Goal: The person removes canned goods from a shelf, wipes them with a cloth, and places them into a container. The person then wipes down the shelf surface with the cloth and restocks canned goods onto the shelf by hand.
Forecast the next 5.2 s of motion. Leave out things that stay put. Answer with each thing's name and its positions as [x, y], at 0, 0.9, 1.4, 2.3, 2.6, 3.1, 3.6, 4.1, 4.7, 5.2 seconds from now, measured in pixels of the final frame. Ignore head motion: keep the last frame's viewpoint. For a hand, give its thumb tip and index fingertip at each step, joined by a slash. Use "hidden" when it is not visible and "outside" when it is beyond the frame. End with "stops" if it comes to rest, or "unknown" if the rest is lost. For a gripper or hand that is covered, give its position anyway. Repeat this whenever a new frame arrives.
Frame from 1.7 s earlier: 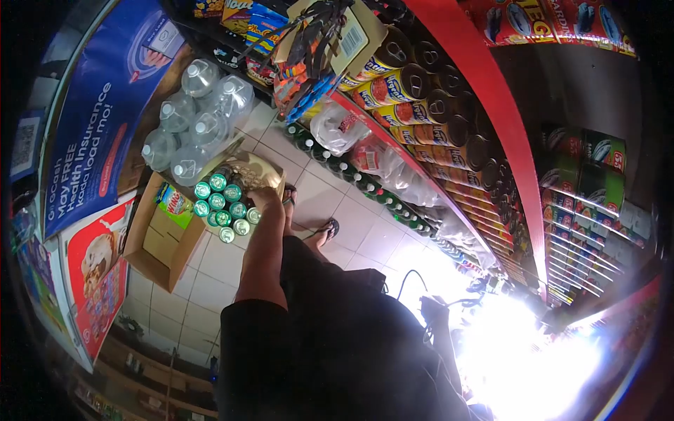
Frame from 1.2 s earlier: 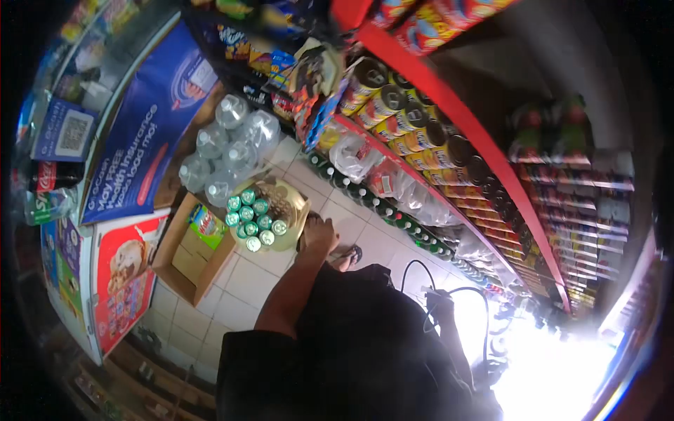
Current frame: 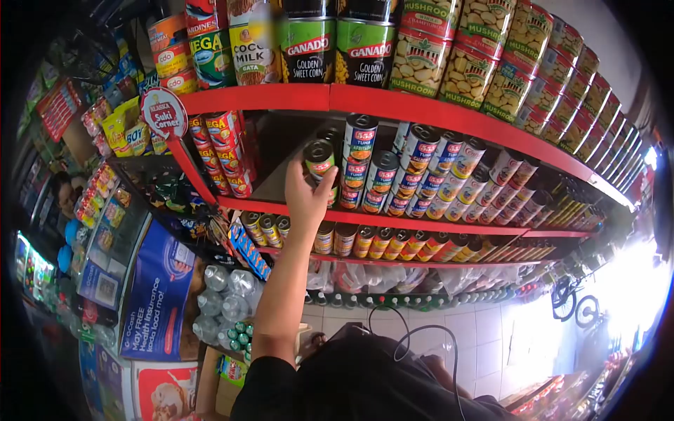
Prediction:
small dark blue cloth: hidden [358, 284] [362, 288] [380, 298] [359, 307] [344, 293] [315, 280] [315, 278] [304, 277] [354, 272]
green 555 sardine can: [319, 160] [353, 281] [352, 283] [356, 294] [351, 292] [340, 291] [323, 280] [318, 277] [319, 279] [314, 268]
left hand: [333, 170]/[309, 150] [366, 289]/[351, 269] [361, 287]/[351, 271] [362, 299]/[355, 283] [354, 294]/[348, 280] [340, 291]/[333, 274] [327, 284]/[318, 265] [321, 280]/[314, 263] [320, 282]/[314, 264] [296, 258]/[309, 253]
right hand: [420, 358]/[417, 361] [369, 292]/[363, 281] [369, 296]/[362, 286] [382, 303]/[375, 295] [364, 313]/[355, 303] [350, 301]/[343, 291] [322, 289]/[312, 277] [318, 290]/[314, 277] [311, 290]/[302, 278] [350, 275]/[350, 264]

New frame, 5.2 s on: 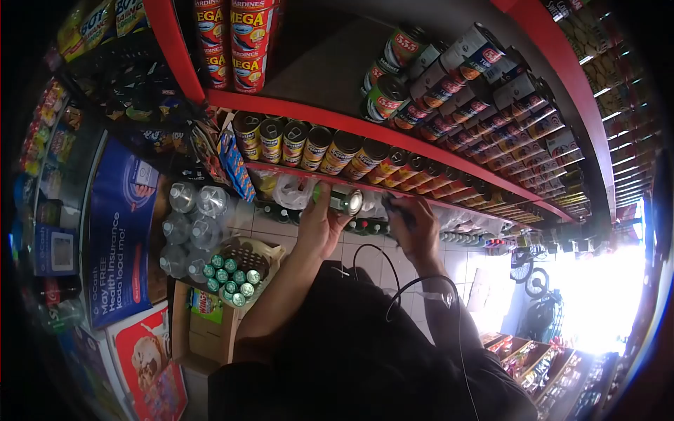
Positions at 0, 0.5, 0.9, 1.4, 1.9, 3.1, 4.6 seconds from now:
small dark blue cloth: [401, 213] [399, 228] [438, 271] [428, 259] hidden hidden [453, 239]
green 555 sardine can: [339, 199] [369, 224] [283, 283] [246, 245] [239, 253] hidden [292, 285]
green 555 sardine can: [386, 98] [386, 98] [386, 98] [386, 98] [386, 98] [393, 99] [411, 228]
left hand: [322, 186]/[336, 179] [350, 207]/[356, 202] [271, 278]/[279, 279] [259, 249]/[254, 237] [257, 254]/[255, 256] [419, 112]/[403, 75] [425, 242]/[425, 217]
right hand: [395, 216]/[396, 202] [393, 230]/[392, 221] [431, 273]/[434, 275] [423, 253]/[426, 257] [438, 290]/[441, 294] [422, 278]/[423, 283] [448, 243]/[448, 231]

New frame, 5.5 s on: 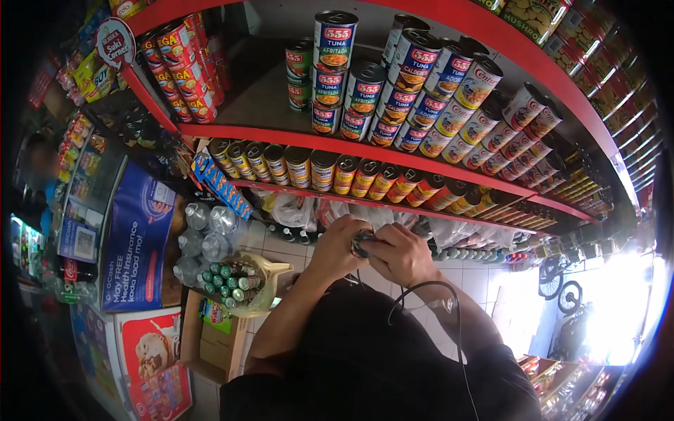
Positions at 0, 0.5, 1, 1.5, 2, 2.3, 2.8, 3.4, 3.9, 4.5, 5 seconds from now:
small dark blue cloth: [364, 241] [366, 245] [368, 235] [368, 248] [385, 242] [376, 244] [377, 230] [382, 241] [381, 220] [375, 240] [403, 311]
green 555 sardine can: [361, 243] [359, 235] [360, 231] [364, 248] [360, 236] [361, 235] [362, 239] [364, 231] [351, 213] [337, 244] [243, 261]
left hand: [369, 249]/[369, 230] [362, 239]/[360, 219] [363, 233]/[361, 216] [368, 258]/[372, 236] [371, 239]/[369, 218] [370, 236]/[370, 218] [371, 238]/[372, 217] [370, 226]/[371, 207] [349, 196]/[361, 192] [308, 230]/[302, 223] [236, 257]/[227, 245]
right hand: [374, 250]/[369, 242] [371, 253]/[366, 243] [370, 245]/[365, 232] [375, 256]/[370, 250] [386, 246]/[382, 233] [377, 251]/[371, 236] [383, 237]/[378, 224] [385, 246]/[382, 235] [380, 228]/[382, 216] [374, 243]/[381, 239] [397, 304]/[401, 312]

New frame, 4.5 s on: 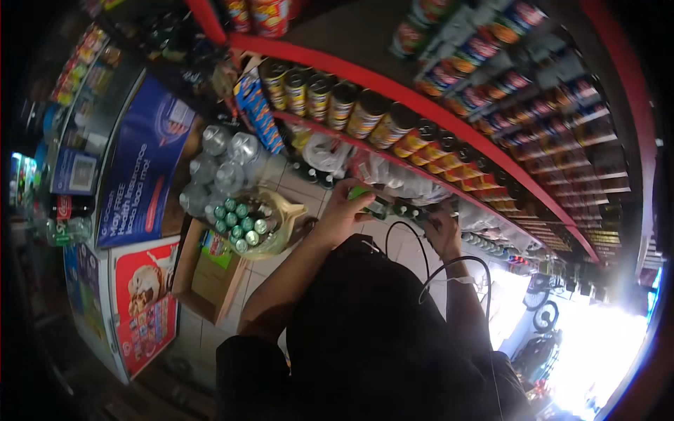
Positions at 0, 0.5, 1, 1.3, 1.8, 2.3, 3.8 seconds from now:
small dark blue cloth: [425, 218] [421, 289] [419, 286] [418, 291] [417, 281] [423, 284] [434, 291]
green 555 sardine can: [370, 202] [252, 192] [261, 204] [259, 206] hidden hidden hidden
left hand: [370, 196]/[361, 184] [260, 198]/[251, 183] [266, 209]/[265, 201] [265, 208]/[267, 206] [260, 205]/[262, 207] [263, 216]/[259, 205] [270, 212]/[266, 204]
right hand: [425, 220]/[432, 218] [418, 281]/[418, 289] [416, 280]/[418, 281] [415, 282]/[415, 285] [415, 277]/[415, 281] [419, 281]/[421, 282] [430, 283]/[431, 285]

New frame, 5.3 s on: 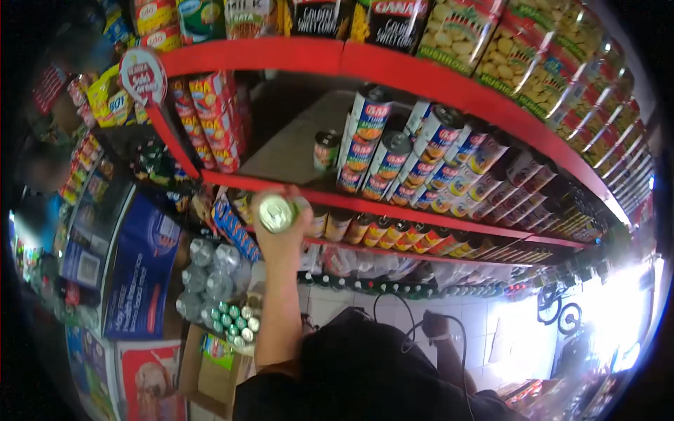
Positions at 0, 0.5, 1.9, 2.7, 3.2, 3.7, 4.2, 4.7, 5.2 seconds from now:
small dark blue cloth: [429, 324] [372, 284] [367, 286] [384, 286] [381, 281] [375, 292] [384, 285] [403, 281] [368, 279]
green 555 sardine can: [277, 213] [362, 279] [363, 284] [366, 278] [369, 276] [366, 279] [373, 286] [336, 269] [345, 279]
left hand: [308, 209]/[279, 190] [372, 289]/[357, 271] [367, 290]/[360, 273] [369, 283]/[363, 268] [374, 279]/[368, 263] [369, 284]/[362, 268] [372, 289]/[370, 274] [352, 272]/[345, 263] [330, 266]/[344, 262]
right hand: [421, 320]/[426, 319] [375, 287]/[372, 276] [368, 287]/[364, 280] [379, 291]/[376, 280] [379, 288]/[377, 280] [374, 296]/[373, 286] [379, 290]/[379, 281] [398, 286]/[399, 276] [364, 283]/[364, 275]

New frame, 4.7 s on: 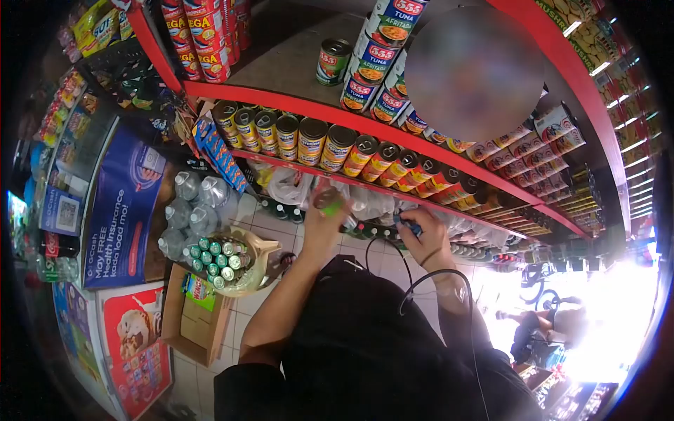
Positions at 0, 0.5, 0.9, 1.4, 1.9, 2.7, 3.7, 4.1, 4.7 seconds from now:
small dark blue cloth: [408, 223] [368, 216] [371, 223] hidden hidden hidden hidden [369, 187] [371, 207]
green 555 sardine can: [330, 202] [338, 214] [311, 217] [224, 222] hidden hidden hidden hidden hidden
green 555 sardine can: [333, 61] [333, 61] [333, 61] [333, 61] [333, 61] [333, 61] [321, 148] [350, 194] [354, 204]
left hand: [349, 206]/[341, 195] [324, 197]/[341, 194] [307, 206]/[301, 207] [230, 221]/[228, 217] [233, 233]/[227, 228] [273, 168]/[270, 156] [344, 165]/[330, 127] [362, 207]/[353, 179] [365, 211]/[360, 188]
right hand: [402, 228]/[403, 217] [362, 221]/[363, 210] [363, 227]/[363, 219] [423, 287]/[427, 291] [406, 272]/[408, 272] [390, 275]/[395, 273] [404, 234]/[406, 236] [375, 190]/[374, 177] [370, 218]/[368, 204]

